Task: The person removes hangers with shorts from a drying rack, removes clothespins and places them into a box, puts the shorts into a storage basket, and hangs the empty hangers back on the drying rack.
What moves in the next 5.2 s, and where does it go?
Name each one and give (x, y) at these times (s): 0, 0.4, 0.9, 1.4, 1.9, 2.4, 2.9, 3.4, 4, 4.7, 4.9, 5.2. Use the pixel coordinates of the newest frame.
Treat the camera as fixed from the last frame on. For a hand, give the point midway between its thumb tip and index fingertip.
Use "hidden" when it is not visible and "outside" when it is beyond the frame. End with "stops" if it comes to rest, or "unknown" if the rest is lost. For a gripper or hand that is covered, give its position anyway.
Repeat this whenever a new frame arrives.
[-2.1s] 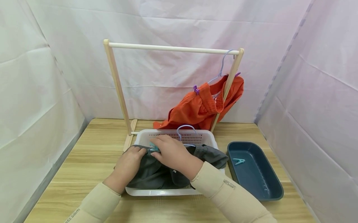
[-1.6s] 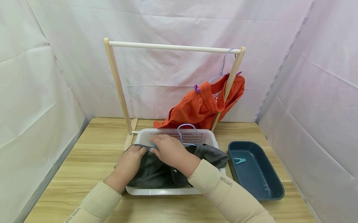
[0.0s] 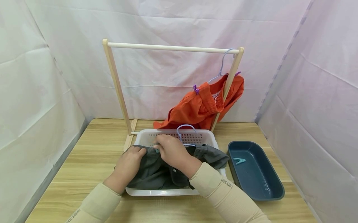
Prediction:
teal clothespin: (157, 149) (157, 147) (158, 146) (165, 149) (177, 152) (189, 154) (203, 153) (215, 155) (232, 154) (244, 153) (246, 153) (247, 155)
right hand: (154, 148) (153, 145) (155, 148) (162, 151) (174, 154) (186, 156) (201, 155) (213, 158) (231, 155) (242, 154) (244, 155) (244, 156)

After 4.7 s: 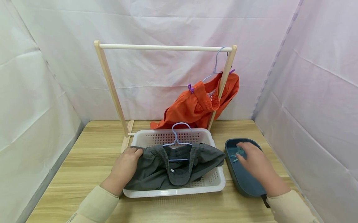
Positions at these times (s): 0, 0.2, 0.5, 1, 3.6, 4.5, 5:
teal clothespin: (240, 151) (242, 151) (244, 152) hidden hidden hidden (247, 166)
right hand: (238, 152) (240, 152) (241, 153) (244, 156) (246, 162) (244, 163) unknown

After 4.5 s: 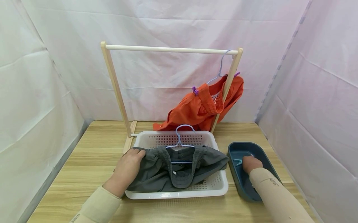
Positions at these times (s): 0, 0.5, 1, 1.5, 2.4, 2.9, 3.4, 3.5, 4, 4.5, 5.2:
left hand: (141, 158) (141, 158) (141, 158) (141, 158) (140, 158) (140, 157) (140, 158) (140, 158) (139, 158) (138, 158) (150, 153)

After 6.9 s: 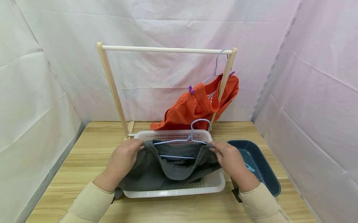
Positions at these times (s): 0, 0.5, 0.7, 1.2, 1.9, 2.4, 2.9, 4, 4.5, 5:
light blue wire hanger: (187, 144) (194, 142) (197, 141) (203, 138) (203, 139) (200, 140) (195, 142) (188, 144) (183, 146) (181, 148)
left hand: (142, 146) (135, 142) (132, 142) (125, 144) (134, 156) (140, 164) (144, 171) (152, 169) (152, 153) (149, 154)
right hand: (211, 149) (218, 146) (220, 146) (225, 147) (224, 147) (222, 147) (218, 149) (211, 148) (207, 147) (205, 148)

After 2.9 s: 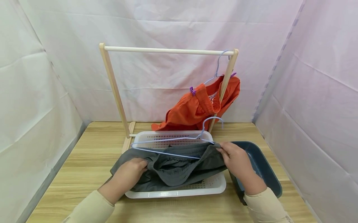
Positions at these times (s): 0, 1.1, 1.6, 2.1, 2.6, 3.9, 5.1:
light blue wire hanger: (196, 143) (189, 145) (185, 147) (183, 148) (180, 150) (165, 146) (153, 144)
left hand: (145, 171) (153, 170) (153, 153) (150, 155) (145, 154) (125, 145) (111, 142)
right hand: (219, 150) (212, 149) (208, 148) (206, 149) (203, 151) stops

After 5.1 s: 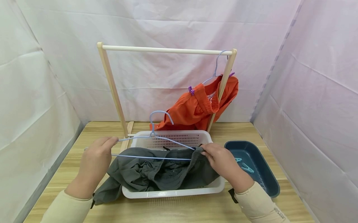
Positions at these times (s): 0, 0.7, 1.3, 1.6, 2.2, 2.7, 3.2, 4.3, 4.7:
light blue wire hanger: (152, 144) (142, 142) (138, 141) (134, 141) (137, 139) (135, 135) (131, 130) (109, 110) (102, 104)
left hand: (109, 142) (98, 142) (94, 142) (92, 142) (98, 143) (97, 142) (90, 138) (67, 126) (61, 122)
right hand: (202, 153) (205, 151) (201, 155) (200, 158) (197, 169) (196, 176) (197, 174) (215, 167) (218, 167)

